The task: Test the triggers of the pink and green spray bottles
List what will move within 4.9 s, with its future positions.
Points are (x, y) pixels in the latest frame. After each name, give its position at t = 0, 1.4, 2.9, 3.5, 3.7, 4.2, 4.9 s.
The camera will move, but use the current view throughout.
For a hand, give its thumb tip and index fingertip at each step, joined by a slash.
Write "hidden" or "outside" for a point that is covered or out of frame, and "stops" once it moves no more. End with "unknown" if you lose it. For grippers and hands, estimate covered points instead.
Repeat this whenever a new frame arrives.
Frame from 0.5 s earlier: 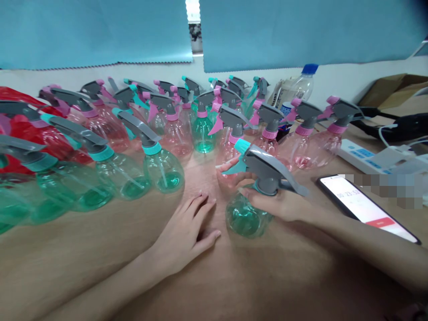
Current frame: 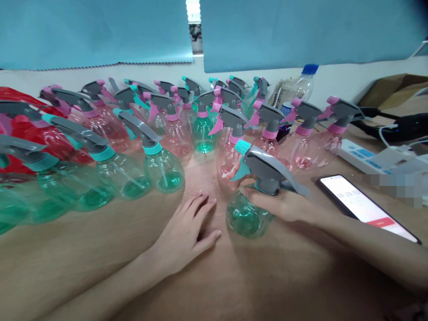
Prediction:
right hand: (250, 193)/(243, 193) (242, 191)/(225, 176) (247, 190)/(244, 193) (241, 189)/(234, 185) (237, 189)/(234, 185) (239, 189)/(252, 186) (252, 222)/(260, 186)

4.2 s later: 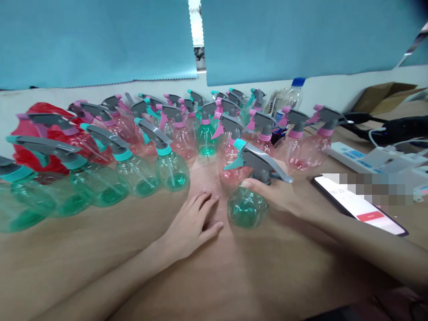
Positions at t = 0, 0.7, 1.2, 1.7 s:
green spray bottle: (253, 187) (250, 186) (224, 180) (202, 166)
left hand: (221, 224)/(219, 199) (219, 222)/(218, 204) (196, 217)/(200, 206) (193, 229)/(200, 226)
right hand: (237, 180)/(248, 179) (249, 210)/(256, 180) (222, 200)/(230, 180) (200, 180)/(210, 160)

